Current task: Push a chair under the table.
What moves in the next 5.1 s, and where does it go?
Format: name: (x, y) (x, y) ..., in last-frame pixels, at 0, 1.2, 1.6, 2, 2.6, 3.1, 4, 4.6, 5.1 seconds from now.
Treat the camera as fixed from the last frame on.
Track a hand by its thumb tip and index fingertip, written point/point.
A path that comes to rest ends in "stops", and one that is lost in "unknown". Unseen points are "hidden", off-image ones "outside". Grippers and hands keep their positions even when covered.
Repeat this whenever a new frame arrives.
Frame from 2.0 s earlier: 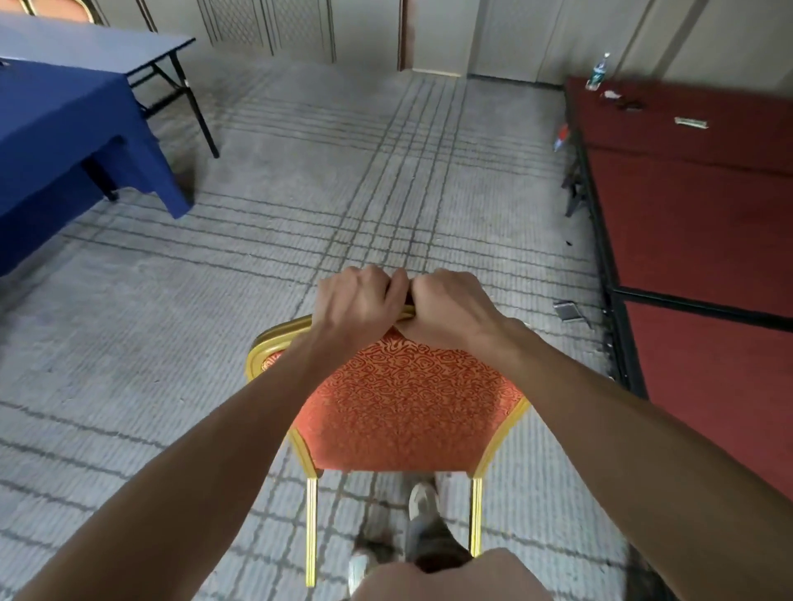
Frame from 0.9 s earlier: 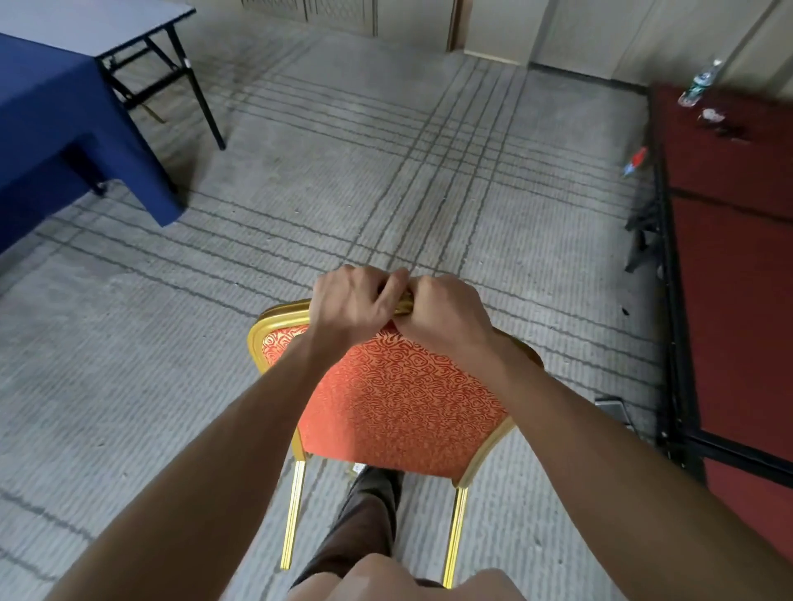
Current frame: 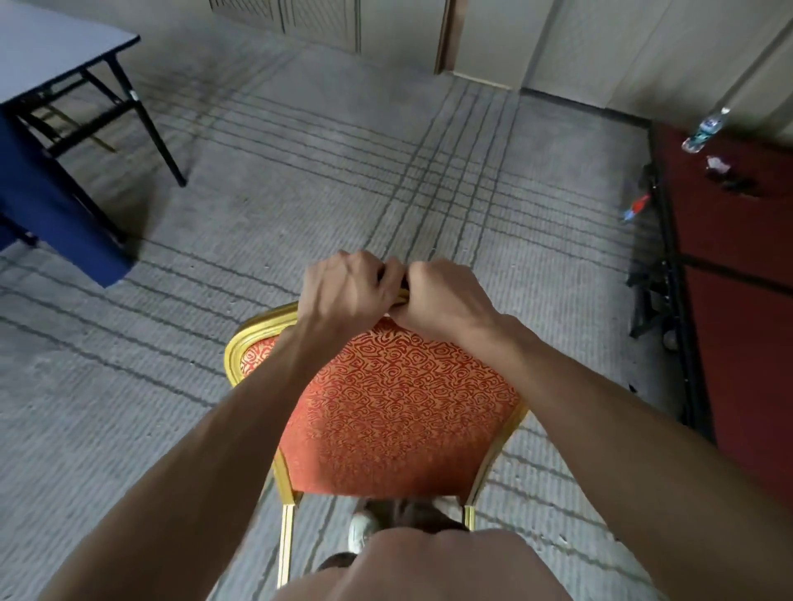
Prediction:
orange banquet chair with gold frame: (387, 415) (386, 166) (366, 116) (358, 75) (353, 25) (349, 6) outside outside outside
left hand: (395, 257)/(365, 293) (376, 98)/(369, 123) (355, 42)/(348, 64) (354, 8)/(346, 30) outside/(342, 14) outside outside outside outside
right hand: (389, 299)/(405, 297) (377, 137)/(388, 129) (355, 63)/(363, 67) (350, 28)/(358, 32) (354, 22)/(359, 18) outside outside outside outside

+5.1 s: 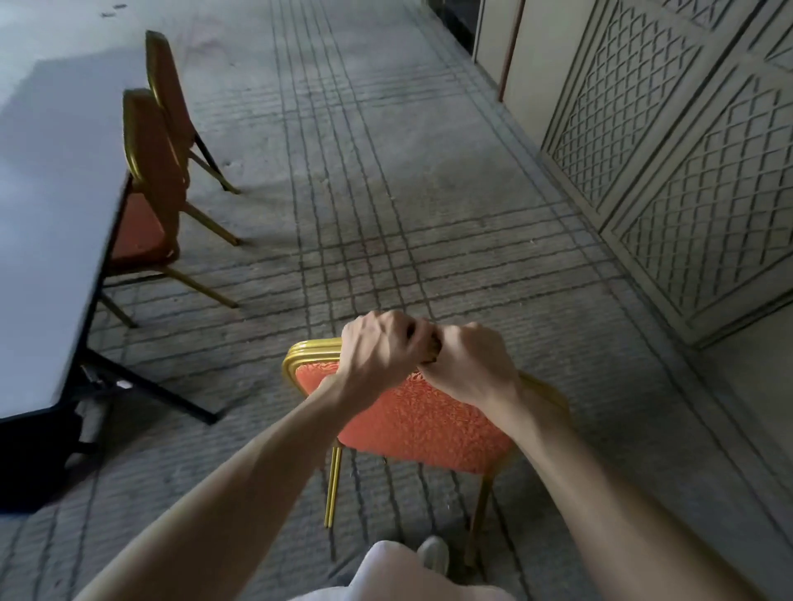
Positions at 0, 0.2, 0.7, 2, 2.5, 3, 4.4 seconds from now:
orange banquet chair with gold frame: (415, 424) (423, 375) (441, 242) (344, 140) (323, 129) (268, 133) (155, 151)
left hand: (424, 316)/(399, 341) (438, 265)/(409, 289) (456, 144)/(435, 168) (306, 119)/(326, 138) (274, 113)/(294, 126) (197, 109)/(222, 133) (100, 144)/(135, 157)
right hand: (421, 345)/(437, 356) (425, 290)/(444, 300) (451, 168)/(463, 173) (325, 128)/(328, 134) (292, 127)/(290, 134) (220, 119)/(223, 126) (136, 154)/(144, 152)

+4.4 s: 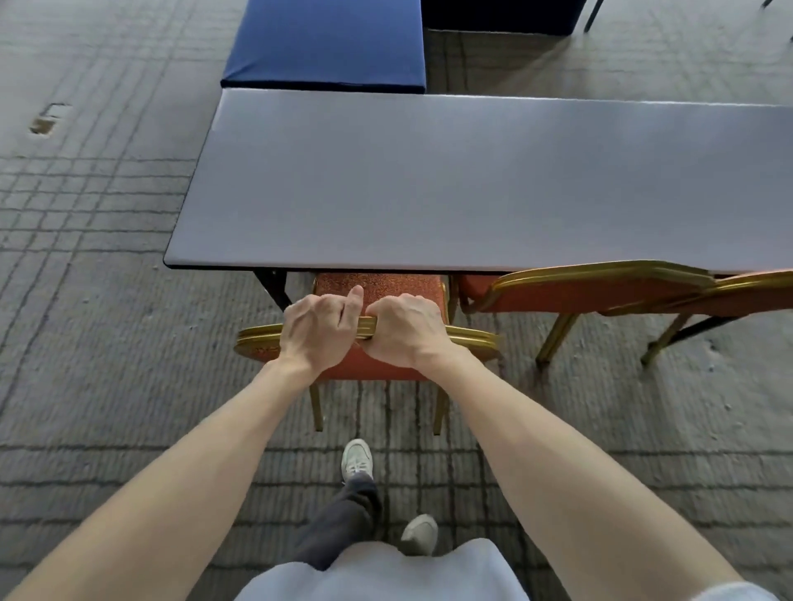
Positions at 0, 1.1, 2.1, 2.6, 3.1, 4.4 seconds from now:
orange banquet chair with gold frame: (369, 357) (361, 285) (352, 267) (350, 274) (348, 263) hidden
left hand: (358, 283)/(347, 331) (365, 226)/(346, 260) (359, 219)/(343, 246) (351, 236)/(342, 259) (360, 229)/(345, 259) outside
right hand: (364, 329)/(375, 338) (364, 257)/(376, 263) (357, 254)/(366, 249) (358, 274)/(365, 266) (354, 267)/(364, 262) outside

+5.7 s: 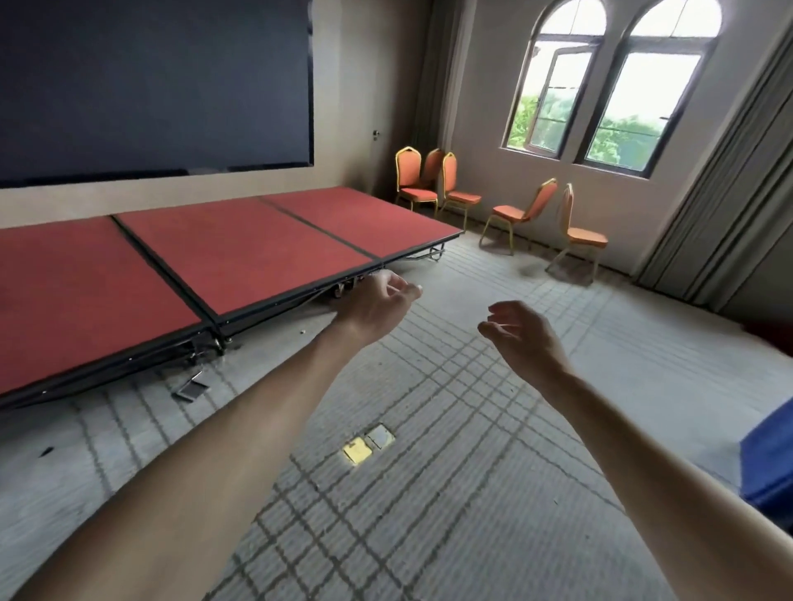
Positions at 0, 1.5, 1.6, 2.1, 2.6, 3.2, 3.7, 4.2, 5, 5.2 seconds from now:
left hand: (423, 284)/(412, 292) (478, 117)/(476, 122) (478, 118)/(477, 123) (476, 118)/(474, 122) (472, 118)/(472, 121) (488, 128)/(487, 131) (482, 130)/(481, 133) (462, 131)/(460, 134) (413, 128)/(411, 130) (404, 129)/(402, 131)
right hand: (477, 322)/(484, 309) (487, 121)/(490, 121) (486, 124)/(489, 123) (483, 122)/(485, 122) (479, 123)/(480, 122) (494, 130)/(495, 129) (489, 132)/(489, 132) (469, 130)/(469, 130) (417, 130)/(416, 131) (409, 131)/(410, 133)

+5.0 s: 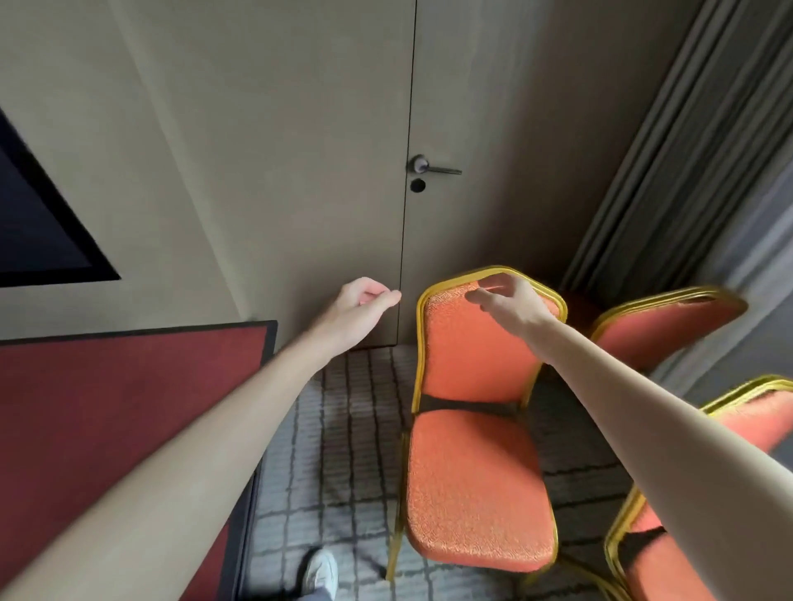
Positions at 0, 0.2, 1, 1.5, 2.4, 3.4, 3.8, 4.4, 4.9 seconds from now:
orange banquet chair with gold frame: (477, 403) (477, 403) (477, 403) (465, 405) (462, 438) (478, 514) outside outside outside
left hand: (400, 291)/(396, 297) (388, 246)/(385, 254) (483, 218)/(484, 225) (515, 260)/(518, 270) (547, 290)/(541, 298) (583, 394)/(590, 399) outside/(663, 598) outside outside
right hand: (467, 290)/(476, 281) (454, 256)/(470, 256) (502, 251)/(533, 265) (494, 263)/(493, 268) (507, 280)/(516, 306) (587, 399)/(574, 431) (645, 593)/outside outside outside

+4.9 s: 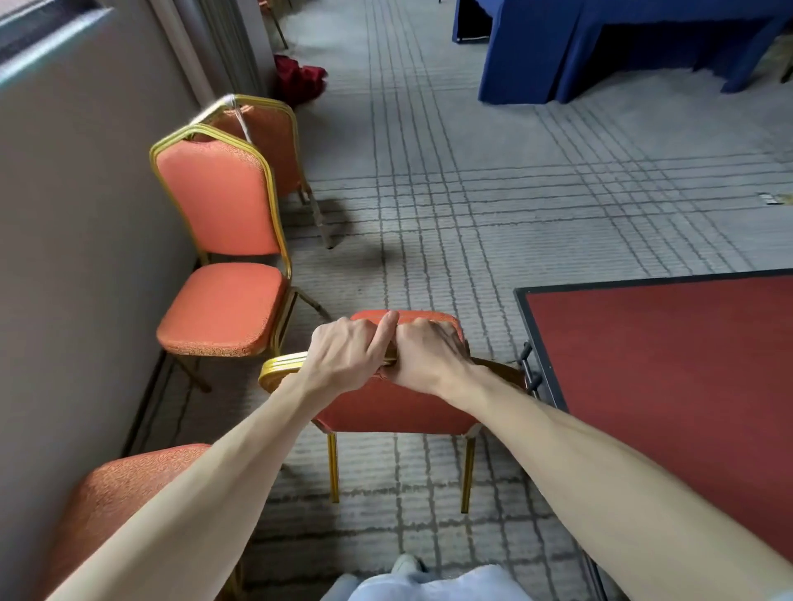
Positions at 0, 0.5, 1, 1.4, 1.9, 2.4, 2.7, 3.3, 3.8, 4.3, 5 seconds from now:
orange banquet chair with gold frame: (396, 399) (401, 330) (404, 232) (406, 199) (421, 151) (458, 111) (468, 101) (495, 81) (530, 66) (576, 45) (625, 32)
left hand: (392, 313)/(361, 353) (399, 255)/(379, 287) (404, 141)/(390, 171) (407, 109)/(395, 137) (421, 83)/(410, 101) (473, 40)/(458, 64) (482, 54)/(468, 74) (527, 22)/(515, 41) (564, 10)/(558, 24) outside/(606, 5) (643, 9)/(642, 12)
right hand: (378, 355)/(393, 346) (397, 285)/(406, 282) (402, 165)/(410, 169) (405, 136)/(412, 139) (413, 107)/(422, 111) (464, 65)/(470, 68) (474, 71)/(478, 77) (514, 38)/(521, 47) (554, 18)/(559, 23) (601, 2)/(604, 9) (641, 13)/(644, 17)

